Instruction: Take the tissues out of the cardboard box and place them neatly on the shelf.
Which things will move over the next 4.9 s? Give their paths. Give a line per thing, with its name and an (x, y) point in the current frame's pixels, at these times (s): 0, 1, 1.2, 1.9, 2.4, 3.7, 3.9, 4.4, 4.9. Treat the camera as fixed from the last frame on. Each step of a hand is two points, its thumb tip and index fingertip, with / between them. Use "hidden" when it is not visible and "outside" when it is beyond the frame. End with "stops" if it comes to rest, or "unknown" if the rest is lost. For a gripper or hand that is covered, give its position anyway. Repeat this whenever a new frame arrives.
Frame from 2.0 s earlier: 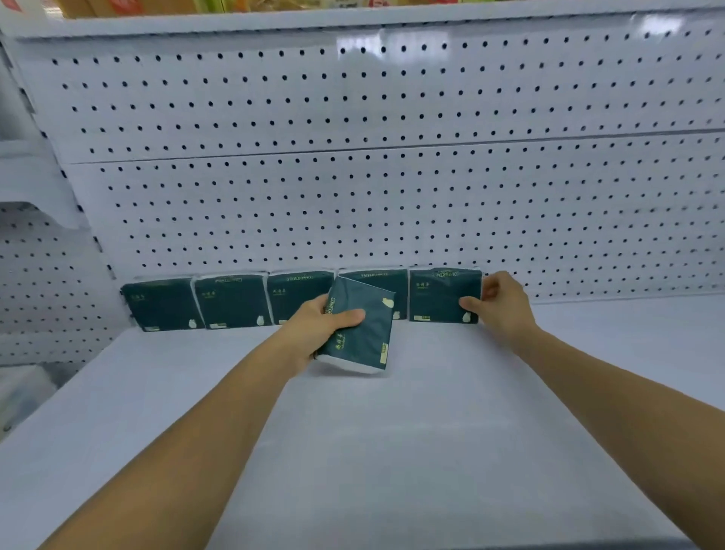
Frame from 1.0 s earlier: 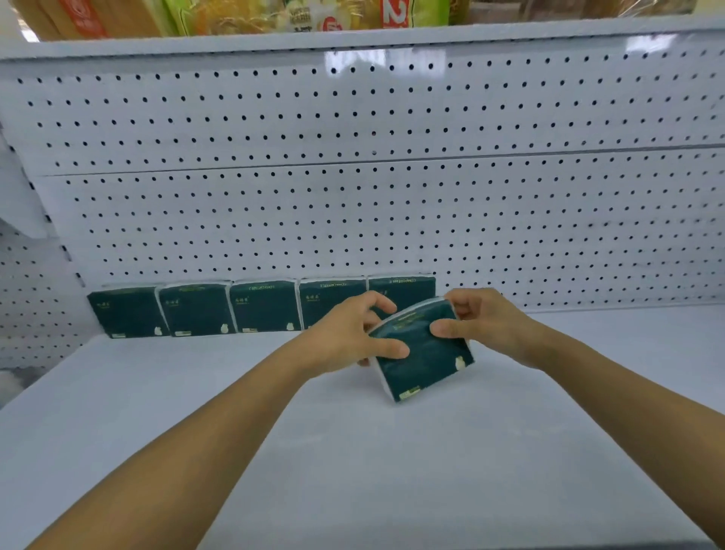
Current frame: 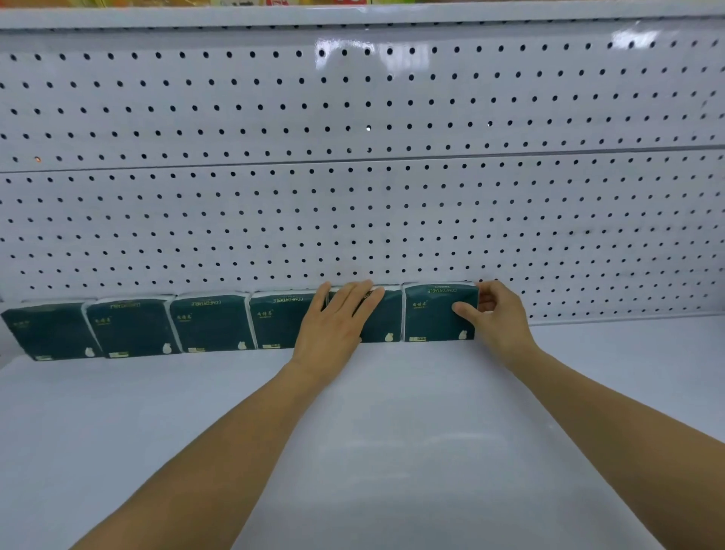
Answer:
left hand: (342, 343)/(368, 291) outside/(90, 480) outside unknown
right hand: (457, 303)/(470, 292) (240, 535)/(261, 432) outside outside outside outside unknown

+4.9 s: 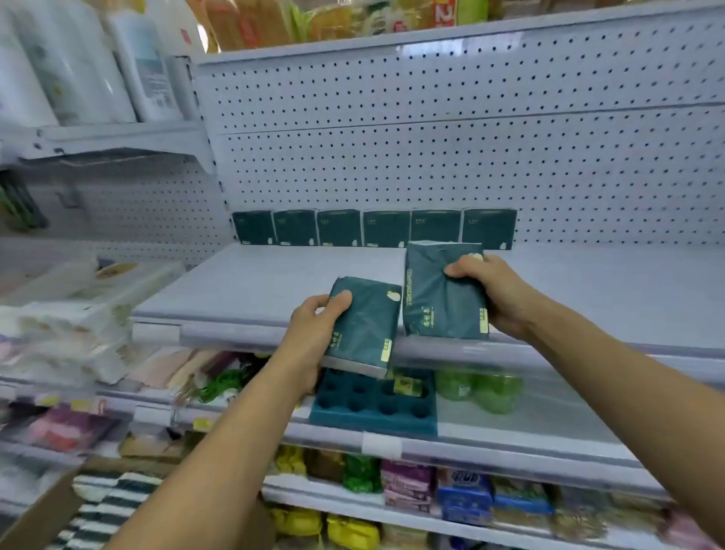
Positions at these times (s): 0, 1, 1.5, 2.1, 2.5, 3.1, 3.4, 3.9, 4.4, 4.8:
dark green tissue pack: (445, 290) (552, 237) (540, 234) (544, 230) (544, 230) (544, 230) (544, 230) (544, 230) hidden hidden
dark green tissue pack: (362, 325) (482, 257) (489, 251) (615, 244) (607, 232) (601, 231) (605, 226) (605, 226) hidden hidden
left hand: (349, 291)/(345, 300) (482, 229)/(472, 238) (488, 220)/(485, 228) (538, 230)/(534, 197) (522, 253)/(539, 212) (540, 244)/(550, 202) (553, 225)/(541, 182) (429, 289)/(398, 250) (110, 465)/(73, 418) outside
right hand: (442, 275)/(440, 270) (570, 237)/(584, 233) (570, 224)/(590, 217) (626, 246)/(626, 236) (619, 230)/(634, 221) (611, 233)/(633, 225) (612, 215)/(630, 190) (479, 282)/(478, 247) (172, 438)/(178, 393) (74, 512)/(84, 474)

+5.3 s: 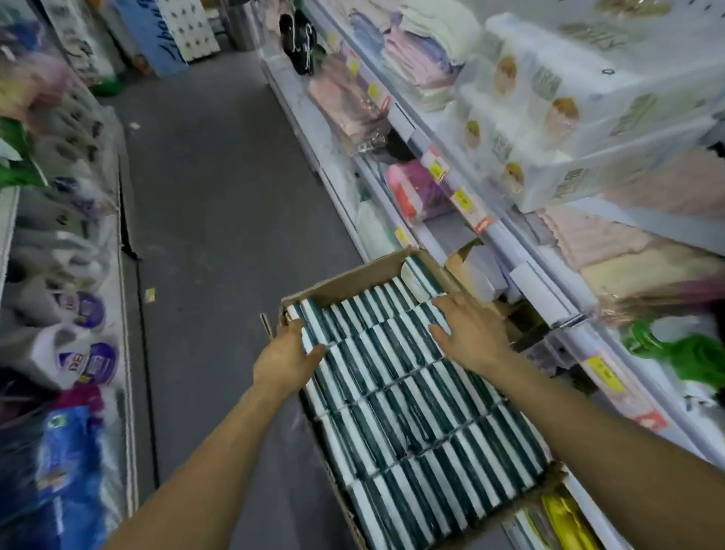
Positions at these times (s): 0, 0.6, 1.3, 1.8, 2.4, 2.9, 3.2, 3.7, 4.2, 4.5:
dark green tissue pack: (419, 278) (413, 275) (406, 273) (434, 312) outside outside outside outside outside outside
dark green tissue pack: (310, 321) (317, 311) (339, 293) (354, 311) (719, 421) hidden outside outside outside outside
left hand: (323, 342)/(302, 319) (333, 318)/(300, 299) (339, 293)/(320, 255) (390, 313)/(392, 307) outside unknown
right hand: (432, 322)/(434, 301) (415, 290)/(428, 281) (418, 278)/(426, 271) (445, 394)/(466, 329) outside outside outside outside outside outside

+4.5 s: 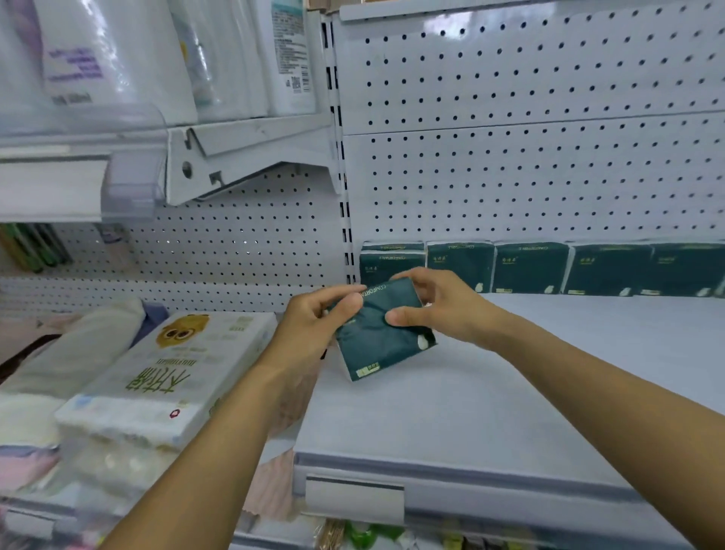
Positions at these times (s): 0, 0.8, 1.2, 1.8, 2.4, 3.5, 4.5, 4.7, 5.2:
dark green tissue pack: (383, 329) (462, 281) (458, 277) stops
left hand: (357, 297)/(365, 288) (396, 291)/(387, 234) (401, 290)/(394, 239) (406, 287)/(383, 234) outside outside outside outside outside
right hand: (387, 313)/(388, 287) (478, 275)/(491, 250) (465, 287)/(469, 245) (444, 286)/(450, 241) outside outside outside outside outside

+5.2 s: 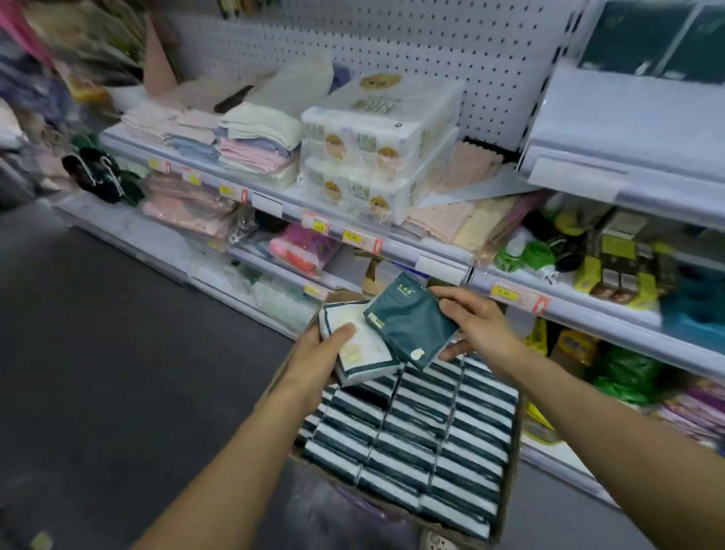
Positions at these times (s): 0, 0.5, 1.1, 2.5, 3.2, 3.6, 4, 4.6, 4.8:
dark green tissue pack: (411, 320) (568, 226) outside outside stops
dark green tissue pack: (358, 341) (445, 246) (653, 88) outside outside outside outside outside outside
left hand: (351, 325)/(351, 321) (442, 225)/(442, 224) (656, 52)/(650, 55) outside/(722, 34) outside outside outside outside outside
right hand: (441, 301)/(429, 293) (591, 227)/(605, 182) outside outside outside outside outside outside outside

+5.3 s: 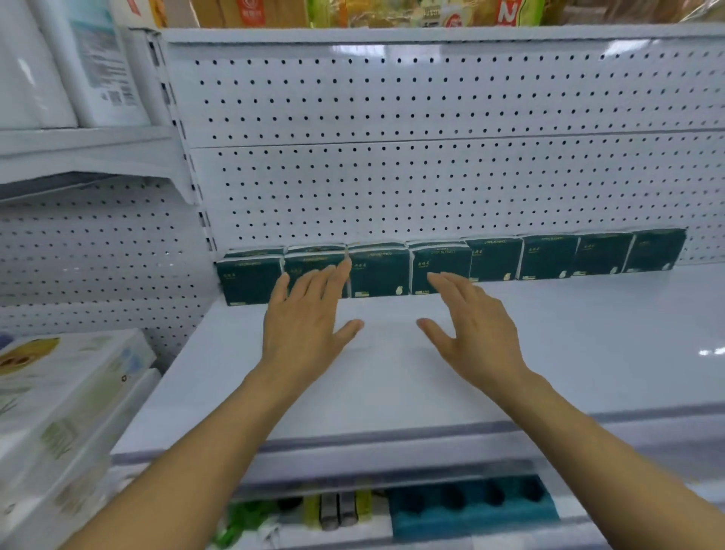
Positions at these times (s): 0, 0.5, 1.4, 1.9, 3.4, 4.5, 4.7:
dark green tissue pack: hidden hidden outside outside outside (514, 267) (507, 266)
dark green tissue pack: hidden hidden outside outside outside (460, 292) (456, 287)
left hand: (361, 316)/(341, 256) outside/(86, 539) outside outside (358, 528)/(351, 519) (439, 262)/(420, 282) (435, 261)/(419, 280)
right hand: (420, 320)/(433, 278) outside/(225, 524) outside outside (570, 496)/(547, 464) (530, 263)/(520, 245) (518, 261)/(514, 241)

